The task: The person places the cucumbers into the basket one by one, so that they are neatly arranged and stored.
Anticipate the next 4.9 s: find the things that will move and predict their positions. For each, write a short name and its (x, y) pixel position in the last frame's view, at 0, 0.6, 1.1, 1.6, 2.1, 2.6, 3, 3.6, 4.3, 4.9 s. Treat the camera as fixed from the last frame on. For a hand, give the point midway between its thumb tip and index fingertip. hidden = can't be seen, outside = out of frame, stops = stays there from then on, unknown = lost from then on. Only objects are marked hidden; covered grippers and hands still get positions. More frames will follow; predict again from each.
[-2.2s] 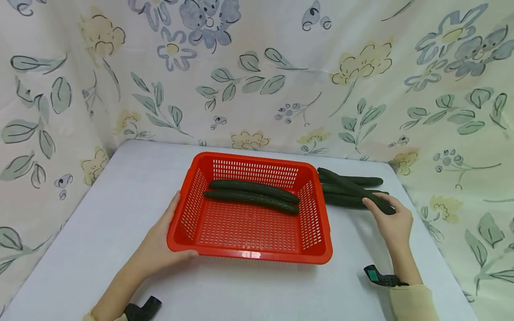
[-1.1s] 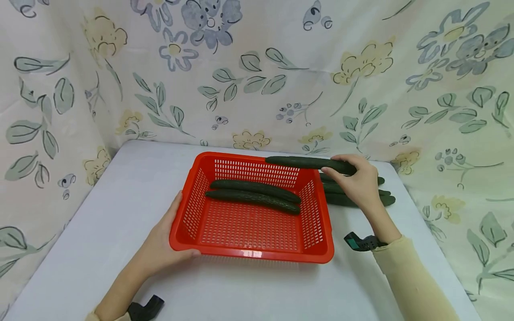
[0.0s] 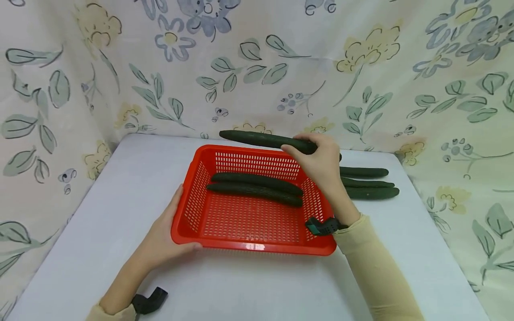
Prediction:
dark green cucumber: (277, 142) (256, 155) (255, 177) (251, 189) (254, 198) (255, 201) stops
right hand: (287, 143) (264, 156) (256, 174) (255, 185) (259, 203) (261, 204) (259, 201) (279, 179) (334, 171) (354, 183)

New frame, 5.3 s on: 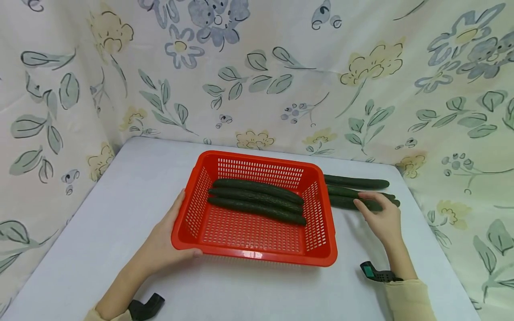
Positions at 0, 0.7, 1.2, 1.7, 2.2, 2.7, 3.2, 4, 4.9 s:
thick dark green cucumber: (352, 203) (359, 203) (360, 204) (362, 207) (363, 208) (364, 209) (366, 207) (371, 198) (365, 192)
right hand: (359, 199) (360, 205) (360, 207) (358, 209) (356, 210) (357, 210) (360, 208) (367, 200) (355, 192)

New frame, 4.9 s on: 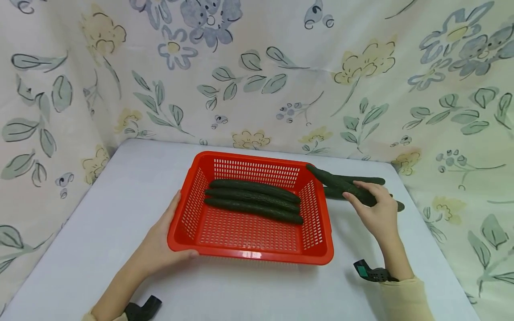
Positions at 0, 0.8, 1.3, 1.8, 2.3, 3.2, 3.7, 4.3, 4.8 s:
thick dark green cucumber: (354, 189) (329, 176) (304, 168) (276, 170) (259, 183) (252, 203) (251, 213) (250, 215) (251, 217)
right hand: (351, 190) (327, 176) (303, 169) (276, 170) (255, 183) (246, 205) (245, 212) (245, 216) (245, 219)

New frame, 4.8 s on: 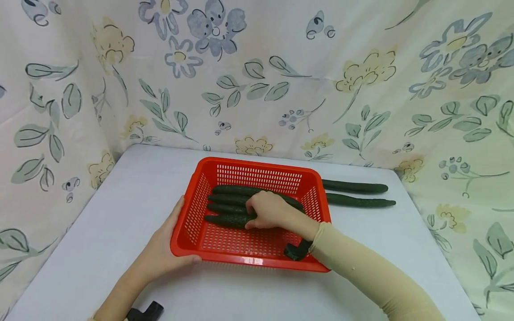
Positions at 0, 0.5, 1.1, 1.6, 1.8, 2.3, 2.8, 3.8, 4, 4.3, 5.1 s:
right hand: (247, 224) (248, 226) (256, 200) (302, 176) (324, 173) (358, 174) (367, 181) (356, 201) stops

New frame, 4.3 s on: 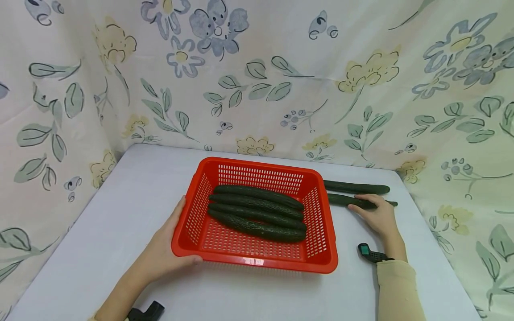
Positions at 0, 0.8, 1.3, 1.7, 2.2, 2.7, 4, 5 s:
tapered dark green cucumber: (357, 202) (359, 205) (360, 204) (362, 200) (367, 192) (366, 184) (318, 169) (251, 184)
right hand: (354, 202) (354, 204) (355, 203) (359, 200) (364, 192) (365, 184) (314, 170) (249, 190)

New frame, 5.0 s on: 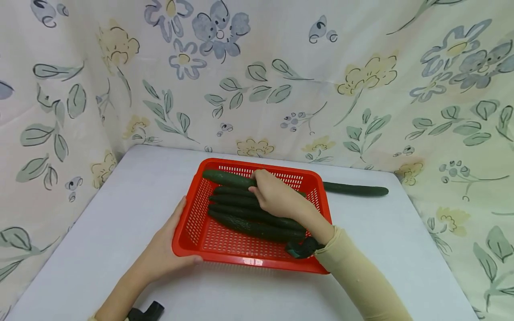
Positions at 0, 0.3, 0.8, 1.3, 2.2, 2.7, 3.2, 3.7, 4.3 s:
tapered dark green cucumber: (252, 184) (255, 199) (251, 221) (250, 230) (252, 241) stops
right hand: (250, 191) (249, 203) (244, 221) (243, 230) (245, 238) (259, 201) (305, 180) (346, 170) (354, 178)

